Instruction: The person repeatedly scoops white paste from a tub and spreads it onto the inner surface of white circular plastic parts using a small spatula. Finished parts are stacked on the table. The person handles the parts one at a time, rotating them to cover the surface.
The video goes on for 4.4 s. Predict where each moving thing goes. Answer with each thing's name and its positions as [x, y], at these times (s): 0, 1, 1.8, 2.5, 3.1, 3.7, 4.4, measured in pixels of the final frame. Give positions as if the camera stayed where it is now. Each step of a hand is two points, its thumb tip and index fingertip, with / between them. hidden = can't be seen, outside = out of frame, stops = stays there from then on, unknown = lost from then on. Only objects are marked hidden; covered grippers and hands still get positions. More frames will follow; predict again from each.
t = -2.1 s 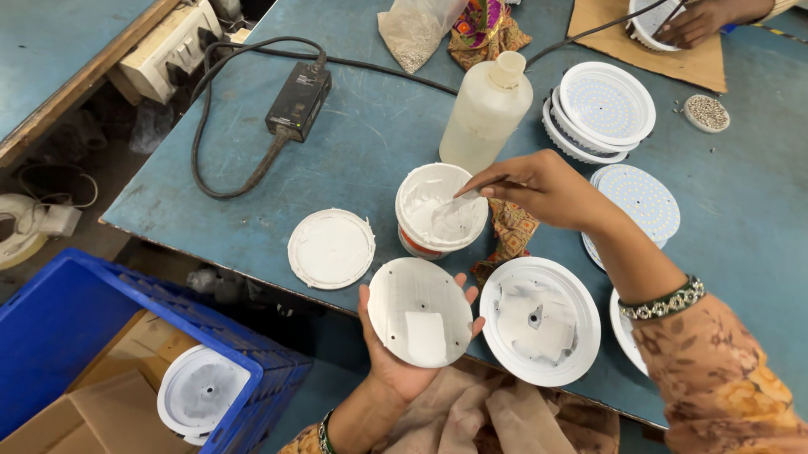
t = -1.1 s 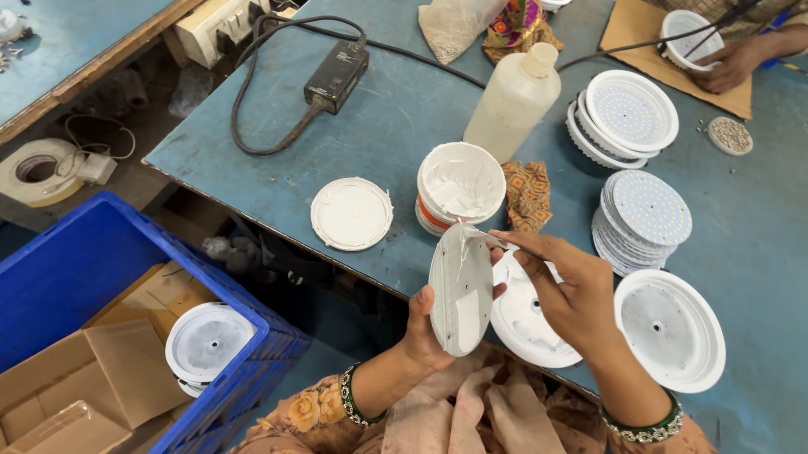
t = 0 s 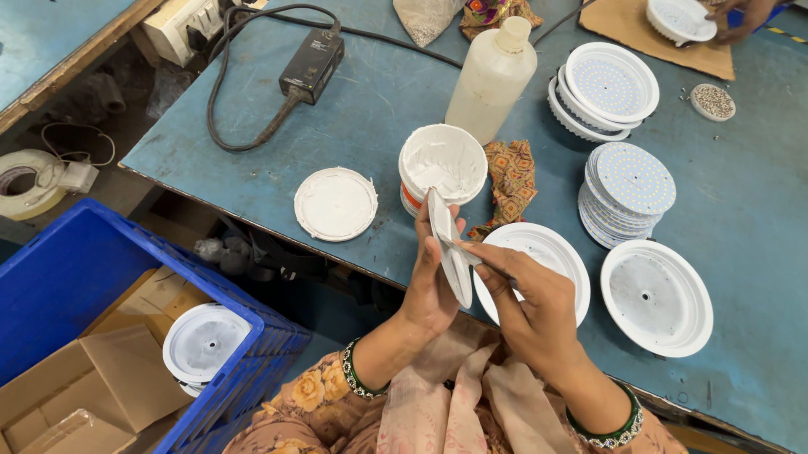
small flat metal spatula: [472, 255] [497, 267] [489, 320] [528, 254] [530, 251] [532, 279] [566, 256]
round LED plate with metal back: [449, 247] [459, 251] [463, 256] [492, 265] [496, 261] [504, 251] [518, 254]
left hand: [423, 244]/[431, 197] [415, 227]/[467, 205] [428, 238]/[459, 195] [447, 238]/[517, 217] [458, 231]/[517, 214] [491, 238]/[502, 187] [485, 230]/[537, 196]
right hand: [479, 269]/[469, 245] [539, 293]/[529, 268] [521, 357]/[511, 331] [549, 288]/[539, 268] [568, 282]/[551, 263] [544, 297]/[541, 275] [594, 284]/[590, 258]

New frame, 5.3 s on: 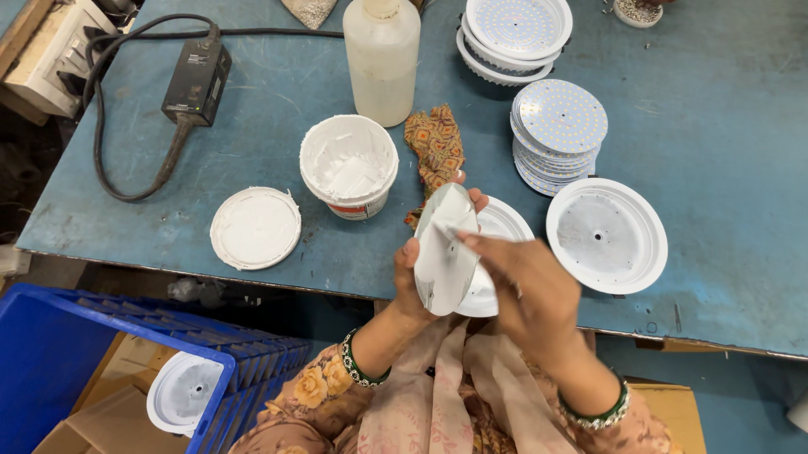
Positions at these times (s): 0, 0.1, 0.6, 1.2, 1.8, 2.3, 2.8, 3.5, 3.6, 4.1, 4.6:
small flat metal spatula: [452, 236] [442, 269] [460, 234] [445, 304] [450, 319] [585, 276] [655, 291] [709, 266] [708, 264] [695, 255] [683, 261]
round LED plate with metal back: [447, 248] [442, 245] [444, 250] [434, 249] [427, 241] [491, 242] [481, 248] [490, 187] [491, 146] [515, 21] [521, 11]
white round plastic housing: [485, 253] [485, 253] [485, 253] [485, 253] [485, 253] [485, 253] [477, 250] [488, 187] [490, 146] [515, 21] [521, 12]
left hand: [405, 241]/[456, 179] [402, 238]/[449, 179] [396, 243]/[454, 179] [385, 236]/[445, 180] [371, 227]/[437, 177] [517, 277]/[499, 193] [424, 245]/[403, 225] [433, 193]/[416, 169] [436, 172]/[423, 152] [487, 30]/[464, 21] [505, 212]/[498, 176]
right hand: [491, 262]/[477, 239] [486, 306]/[459, 277] [494, 265]/[478, 244] [480, 328]/[462, 303] [484, 354]/[473, 330] [604, 289]/[609, 273] [676, 304]/[676, 286] [726, 278]/[726, 270] [725, 275]/[725, 268] [714, 265]/[714, 257] [704, 270]/[704, 263]

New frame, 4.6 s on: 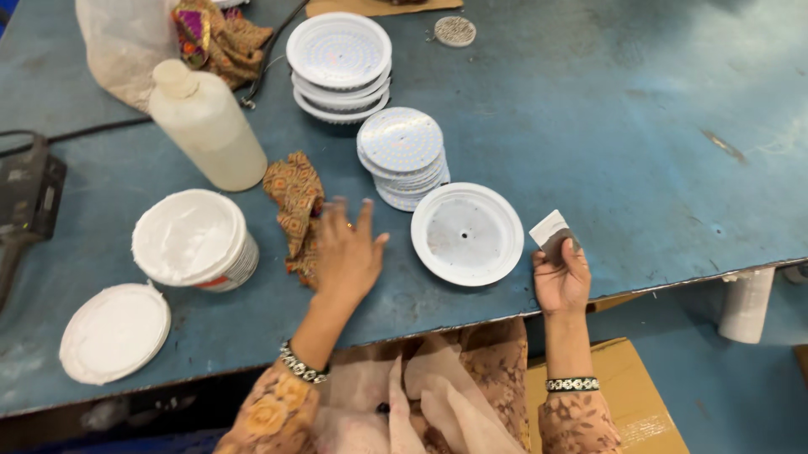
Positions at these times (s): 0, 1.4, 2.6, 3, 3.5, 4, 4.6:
small flat metal spatula: [553, 237] [567, 242] [189, 232] [201, 257] [204, 203] [248, 185] [427, 218]
white round plastic housing: [466, 235] [466, 235] [466, 235] [466, 235] [466, 235] [466, 235] [415, 260]
orange patterned cloth rag: [298, 212] [306, 224] [325, 196] stops
left hand: [380, 239]/[362, 207] [342, 278]/[356, 261] [247, 334]/[234, 323] [249, 327]/[233, 317] [260, 334]/[247, 326] [271, 339]/[259, 328] [363, 255]/[355, 238]
right hand: [570, 240]/[569, 234] [581, 249]/[581, 245] [181, 238]/[181, 229] [194, 257]/[197, 252] [203, 191]/[198, 192] [253, 169]/[252, 173] [435, 214]/[427, 207]

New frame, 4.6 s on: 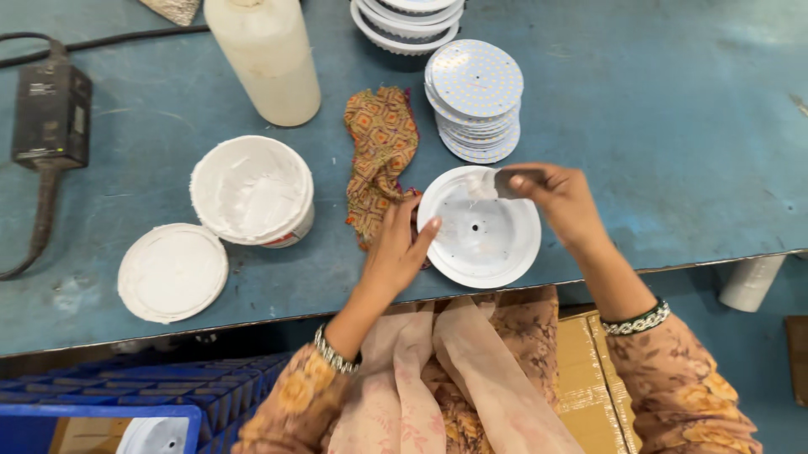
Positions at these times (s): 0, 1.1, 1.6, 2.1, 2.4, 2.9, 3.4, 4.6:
small flat metal spatula: [502, 184] [470, 221] [490, 214] [496, 234] [497, 235] [490, 244] [494, 214] [492, 207]
left hand: [435, 218]/[422, 199] [431, 203]/[429, 193] stops
right hand: [513, 180]/[503, 172] [504, 241]/[475, 222] [518, 228]/[499, 210] [520, 267]/[494, 240] [530, 257]/[503, 235] [523, 259]/[494, 244] [529, 227]/[503, 215] [514, 220]/[492, 206]

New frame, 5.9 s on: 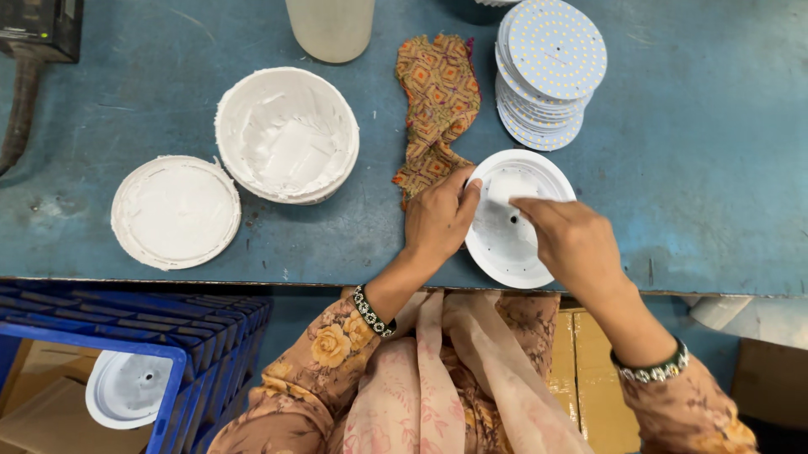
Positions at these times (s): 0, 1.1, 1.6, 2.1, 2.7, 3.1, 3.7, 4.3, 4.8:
small flat metal spatula: [510, 202] [488, 197] [530, 256] [502, 209] [532, 239] [522, 239] [527, 248] [554, 227] [541, 198]
right hand: [538, 224]/[513, 205] [527, 219]/[499, 199] [572, 279]/[534, 266] [539, 227]/[507, 213] [554, 273]/[530, 247] [550, 263]/[525, 245] [531, 272]/[525, 248] [566, 243]/[558, 229] [562, 212]/[552, 199]

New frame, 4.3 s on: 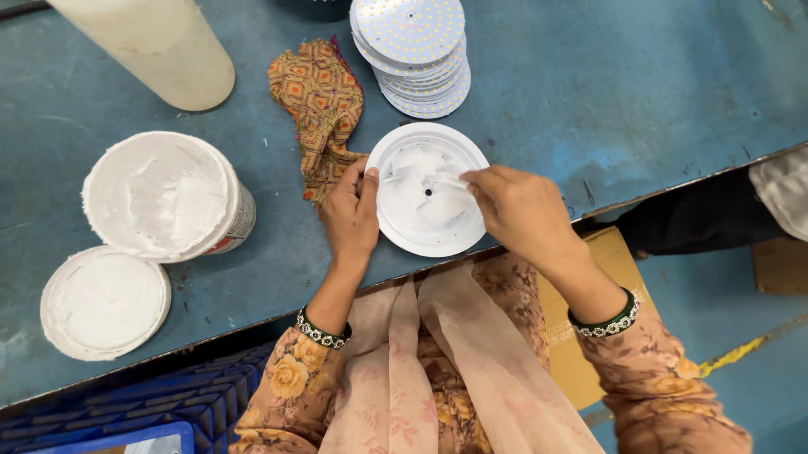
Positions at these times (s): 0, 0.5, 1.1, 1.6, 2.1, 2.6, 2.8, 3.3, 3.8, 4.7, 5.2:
small flat metal spatula: [457, 182] [438, 158] [457, 190] [538, 193] [559, 226] [489, 129] [157, 166] [85, 236] [140, 211] [126, 140] [104, 193]
white round plastic housing: [429, 189] [429, 188] [434, 189] [467, 206] stops
round LED plate with metal back: [409, 21] [409, 21] [409, 21] [394, 37] outside [295, 359] [252, 363] [224, 340] [229, 333] [232, 305] [199, 343]
left hand: [373, 169]/[372, 160] [371, 165]/[372, 156] [376, 162]/[376, 154] [448, 51]/outside [435, 14]/outside [181, 394]/[311, 286] [139, 404]/[249, 307] [120, 375]/[205, 291] [127, 367]/[209, 282] [136, 330]/[207, 257] [60, 396]/[172, 283]
right hand: [473, 193]/[461, 183] [463, 164]/[449, 156] [487, 204]/[474, 185] [558, 197]/[554, 185] [576, 226]/[564, 214] [523, 137]/[516, 109] [242, 153]/[184, 143] [125, 214]/[81, 235] [150, 193]/[138, 211] [175, 123]/[136, 118] [149, 163]/[118, 158]

